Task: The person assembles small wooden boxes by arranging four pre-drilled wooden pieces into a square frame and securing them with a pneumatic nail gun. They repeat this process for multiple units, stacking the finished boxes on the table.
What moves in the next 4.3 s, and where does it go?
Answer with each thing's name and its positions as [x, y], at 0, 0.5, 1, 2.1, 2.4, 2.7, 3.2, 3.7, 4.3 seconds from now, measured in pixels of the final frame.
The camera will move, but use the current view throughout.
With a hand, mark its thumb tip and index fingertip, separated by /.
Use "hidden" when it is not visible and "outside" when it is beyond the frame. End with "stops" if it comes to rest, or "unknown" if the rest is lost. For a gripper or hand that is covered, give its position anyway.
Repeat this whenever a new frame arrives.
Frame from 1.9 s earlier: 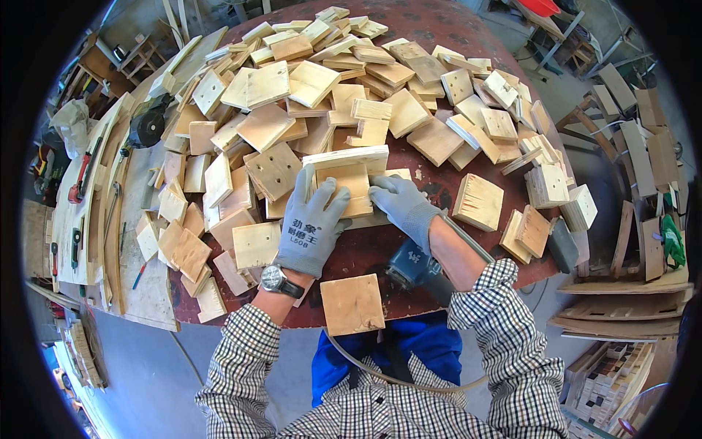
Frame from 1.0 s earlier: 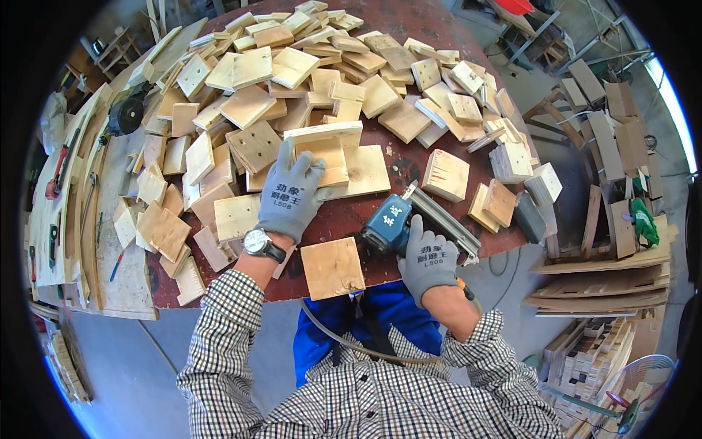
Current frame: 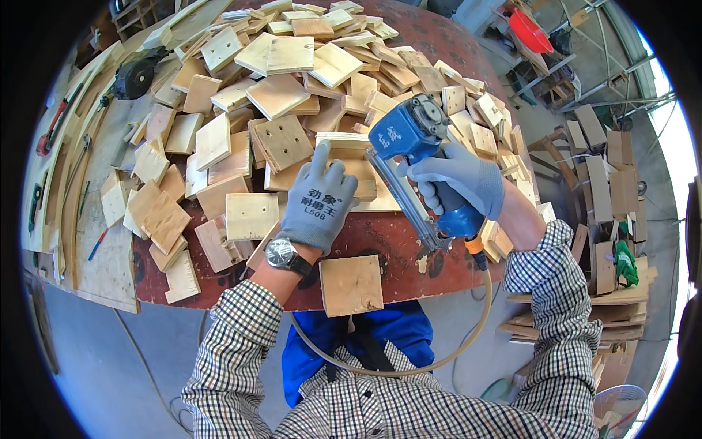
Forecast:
blue pneumatic nail gun: [426, 167] [421, 164] [417, 166] [400, 181] [427, 203] [427, 263] [432, 247] [430, 253] [430, 253]
pale square wood piece with a knot: [440, 143] [440, 143] [440, 143] [440, 143] [440, 143] [440, 143] [440, 143] [440, 143] [411, 160]
left hand: [349, 202]/[344, 184] [351, 201]/[341, 184] [349, 199]/[340, 185] [344, 196]/[340, 158] [341, 196]/[334, 139] [349, 197]/[346, 168] [344, 198]/[336, 170] [343, 198]/[333, 176] [333, 186]/[324, 149]
right hand: [411, 170]/[413, 174] [403, 168]/[405, 173] [404, 166]/[410, 164] [384, 197]/[391, 205] [408, 233]/[404, 226] [414, 283]/[425, 240] [415, 265]/[436, 228] [446, 163]/[446, 146] [439, 175]/[427, 178]

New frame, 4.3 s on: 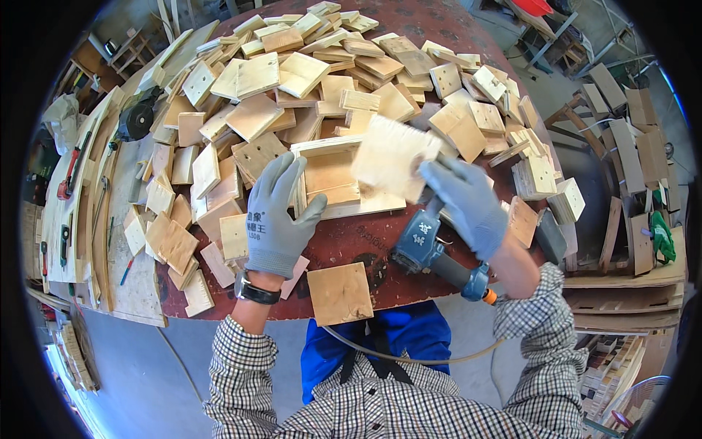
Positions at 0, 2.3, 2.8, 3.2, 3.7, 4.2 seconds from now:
pale square wood piece with a knot: [393, 157] [334, 171] stops
left hand: [319, 195]/[303, 160] [317, 203]/[328, 168] [322, 206]/[329, 173] [322, 208]/[336, 176] [325, 204]/[335, 172] [328, 203]/[333, 170]
right hand: [425, 168]/[417, 172] [437, 291]/[456, 259] [427, 280]/[448, 248] [431, 277]/[457, 232] [436, 276]/[451, 230] [435, 275]/[451, 232]

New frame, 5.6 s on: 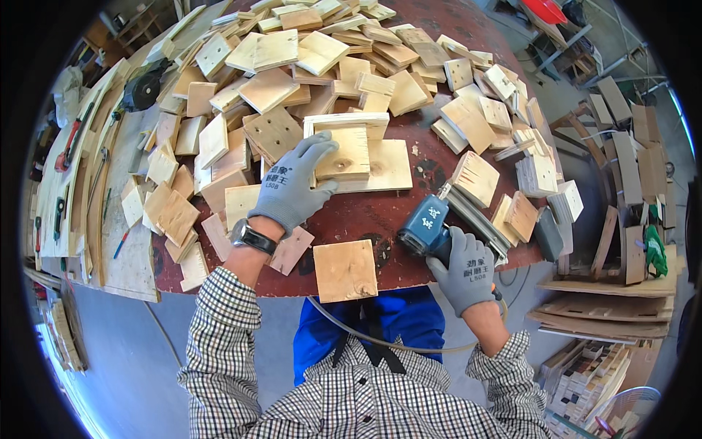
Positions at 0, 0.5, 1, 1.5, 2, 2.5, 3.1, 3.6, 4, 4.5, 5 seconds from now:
blue pneumatic nail gun: [444, 230] [445, 218] [433, 127] [479, 204] [468, 216] [443, 229] [449, 218] [432, 226] [432, 229] [446, 185] [403, 124]
left hand: [331, 186]/[333, 146] [340, 179]/[334, 153] [343, 178]/[336, 153] [332, 173]/[330, 148] [329, 171]/[322, 149] [338, 175]/[332, 146] [341, 175]/[336, 152] [337, 175]/[333, 148] [335, 175]/[332, 145] [334, 175]/[331, 148] [340, 181]/[340, 156]
right hand: [431, 260]/[454, 228] [439, 245]/[452, 211] [428, 149]/[434, 150] [463, 220]/[458, 216] [452, 245]/[452, 226] [438, 259]/[442, 223] [441, 251]/[445, 219] [425, 254]/[440, 213] [423, 249]/[435, 215] [433, 213]/[436, 202] [397, 140]/[410, 150]

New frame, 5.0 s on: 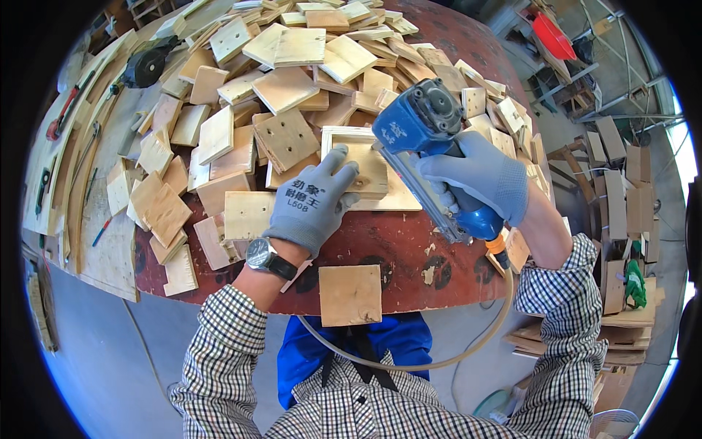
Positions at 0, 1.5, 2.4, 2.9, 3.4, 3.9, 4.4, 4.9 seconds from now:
blue pneumatic nail gun: [433, 154] [402, 173] [452, 205] [443, 265] [453, 260] stops
stacked square wooden block: [350, 294] [350, 294] [350, 294] [350, 294] [347, 292] [356, 290] [356, 291] [380, 274]
small narrow pale wood piece: [396, 102] [396, 102] [396, 102] [396, 102] [396, 102] [402, 105] [407, 108] [391, 88]
left hand: [345, 197]/[350, 171] [350, 193]/[343, 157] [355, 197]/[350, 133] [339, 207]/[340, 158] [355, 322]/[352, 272] [362, 315]/[359, 263] [363, 318]/[358, 271] [391, 302]/[388, 253]
right hand: [421, 168]/[430, 178] [391, 197]/[400, 192] [436, 244]/[438, 225] [421, 284]/[447, 249] [424, 290]/[450, 251] [379, 88]/[395, 73] [400, 86]/[409, 82] [371, 86]/[373, 69]

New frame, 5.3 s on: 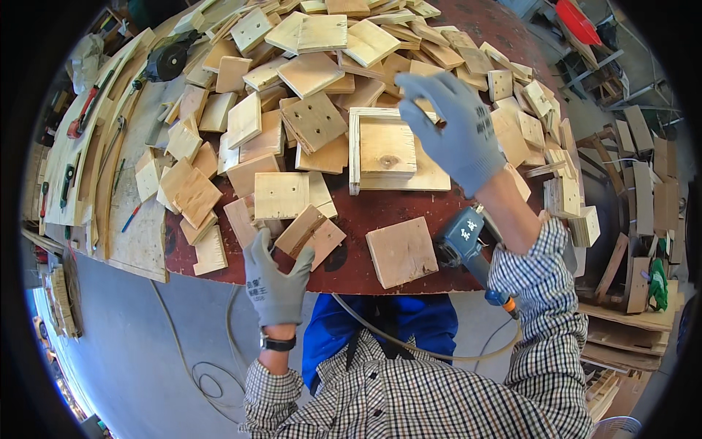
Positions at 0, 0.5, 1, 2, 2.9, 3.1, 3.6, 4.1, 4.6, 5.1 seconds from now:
pair of narrow pinkish wood pieces: [309, 237] [355, 225] [398, 140] [396, 141] hidden hidden hidden hidden hidden hidden
pale square wood piece with drilled holes: [282, 195] [282, 195] [282, 195] [282, 195] [256, 169] stops
small narrow pale wood piece: [427, 82] [436, 94] stops
left hand: [306, 253]/[269, 233] [317, 228]/[304, 214] [378, 173]/[364, 141] [376, 178]/[377, 152] [231, 181]/[230, 175] [242, 160]/[218, 153] [258, 136]/[236, 118] [212, 151]/[189, 125] [224, 82]/[221, 58] [213, 95]/[211, 77]
right hand: [406, 108]/[402, 88] [390, 224]/[393, 204] [406, 145]/[420, 128] [411, 171]/[421, 150] [474, 164]/[475, 145] [481, 169]/[480, 150] [523, 191]/[521, 173] [541, 196]/[542, 182] [552, 175]/[557, 166] [506, 152]/[514, 144]

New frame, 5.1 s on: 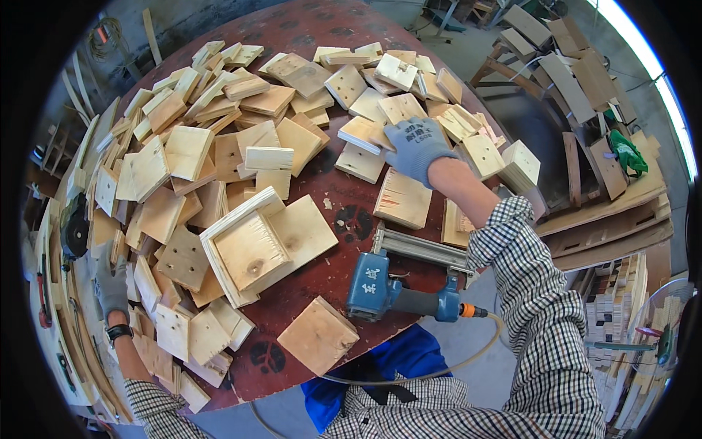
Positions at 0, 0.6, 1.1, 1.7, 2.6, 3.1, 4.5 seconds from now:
tan square wood piece: [391, 136] [462, 76] [359, 153] [258, 239] [276, 208] [279, 189] [416, 153]
pale square wood piece with drilled holes: [172, 331] [172, 331] [172, 331] [172, 331] [148, 338] [242, 243] [259, 241]
left hand: [119, 259]/[109, 243] [146, 278]/[133, 243] [250, 297]/[236, 266] [259, 293]/[220, 269] [157, 343]/[154, 334] [250, 268]/[241, 231] [261, 261]/[253, 226]
right hand: [384, 153]/[392, 136] [463, 81]/[461, 87] [377, 172]/[376, 159] [289, 252]/[261, 216] [296, 223]/[291, 195] [304, 209]/[306, 191] [421, 165]/[427, 143]

